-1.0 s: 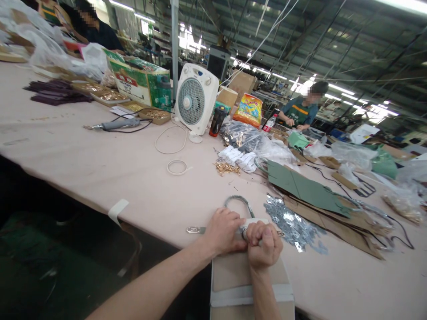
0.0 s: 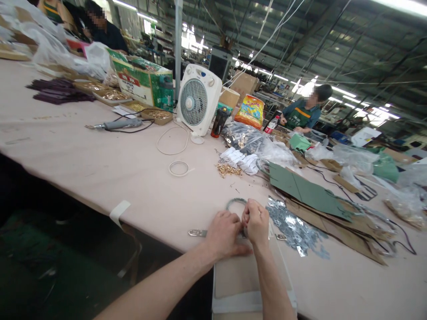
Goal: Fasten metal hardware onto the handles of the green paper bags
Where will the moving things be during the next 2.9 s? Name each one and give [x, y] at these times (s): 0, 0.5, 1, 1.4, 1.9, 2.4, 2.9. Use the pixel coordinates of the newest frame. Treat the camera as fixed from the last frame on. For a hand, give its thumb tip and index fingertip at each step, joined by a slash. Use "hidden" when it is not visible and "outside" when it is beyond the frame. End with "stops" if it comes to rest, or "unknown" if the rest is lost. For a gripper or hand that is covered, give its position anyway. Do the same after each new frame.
green bag panel with beige backing and metal clasps: [247, 279] [248, 279] [249, 281] [247, 292] [254, 290] [252, 285] [254, 284]
wrapped cylindrical pressing tool: [250, 222] [250, 228] [252, 232] [280, 250] [238, 247] [230, 236] [230, 221]
left hand: [252, 252]/[244, 232] [251, 251]/[244, 234] [251, 252]/[246, 233] [218, 236]/[232, 226] [222, 234]/[230, 234] [223, 245]/[228, 237] [228, 255]/[230, 229]
right hand: [249, 200]/[247, 217] [256, 210]/[254, 228] [260, 215]/[257, 231] [308, 234]/[296, 246] [258, 239]/[244, 251] [240, 221]/[231, 236] [238, 199]/[233, 211]

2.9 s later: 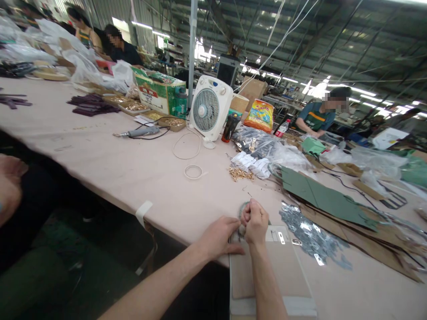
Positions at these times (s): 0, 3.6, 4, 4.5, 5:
green bag panel with beige backing and metal clasps: [272, 284] [265, 294] stops
wrapped cylindrical pressing tool: [246, 222] hidden [390, 294] stops
long cream tape strip: hidden hidden [285, 288] [305, 301] [299, 296]
left hand: [244, 256]/[245, 231] [169, 220]/[164, 231] [283, 282]/[282, 292] [306, 301]/[314, 311] [297, 281]/[296, 293]

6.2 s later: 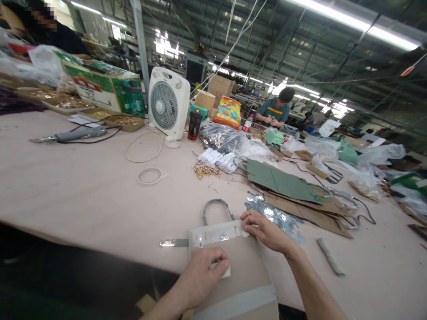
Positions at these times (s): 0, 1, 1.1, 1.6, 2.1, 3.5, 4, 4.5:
long cream tape strip: [225, 271] [227, 264] [228, 264] [218, 283] [221, 289] [213, 280] [215, 282] [213, 262]
left hand: [227, 262]/[230, 272] [229, 269]/[230, 241] [226, 270]/[227, 236] [216, 289]/[232, 249] [222, 291]/[225, 301] [216, 275]/[219, 281] [221, 277]/[222, 282] [211, 267]/[217, 249]
right hand: [245, 226]/[246, 232] [242, 221]/[241, 221] [250, 219]/[248, 218] [228, 286]/[219, 279] [230, 289]/[226, 293] [221, 234]/[222, 240] [219, 234]/[217, 226] [237, 225]/[235, 219]

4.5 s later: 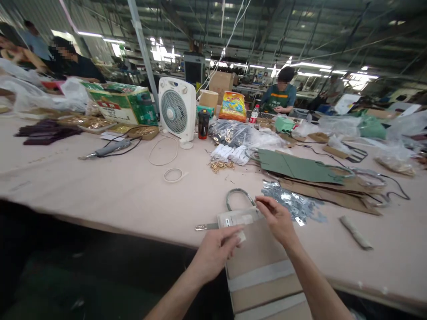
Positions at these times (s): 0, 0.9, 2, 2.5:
long cream tape strip: [240, 236] [240, 248] [224, 258] [224, 258]
left hand: [239, 239]/[242, 227] [239, 248]/[246, 254] [225, 254]/[230, 258] [224, 253]/[229, 257]
right hand: [257, 206]/[254, 203] [247, 249]/[244, 253] [225, 221]/[225, 226] [224, 223]/[223, 210]

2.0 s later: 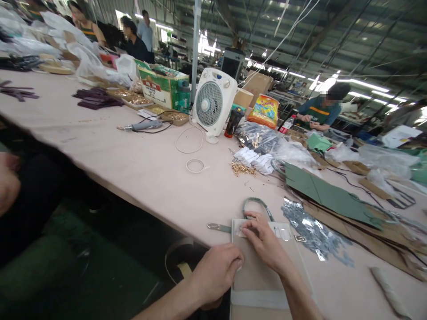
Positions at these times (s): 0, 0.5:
right hand: [245, 229]/[243, 234] [242, 230]/[243, 216]

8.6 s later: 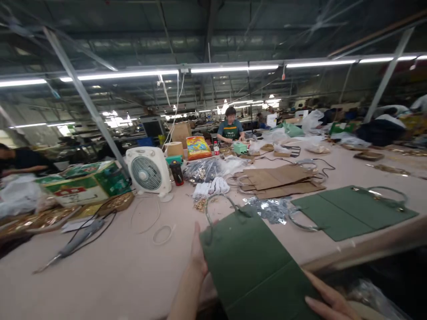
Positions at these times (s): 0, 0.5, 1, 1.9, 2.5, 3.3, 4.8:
green bag panel with loop handle: [257, 271] [242, 246] [243, 239] [244, 249] stops
thin white tape ring: [162, 235] [162, 235] [162, 235] [162, 235] [161, 237] [185, 250] [184, 256]
few small gold metal fittings: hidden hidden hidden [203, 207] [204, 228] stops
left hand: [200, 219]/[222, 224] [220, 242]/[217, 229] [224, 243]/[227, 237] [206, 232]/[204, 228] [173, 237]/[173, 226] [190, 257]/[193, 247] [197, 250]/[200, 254]

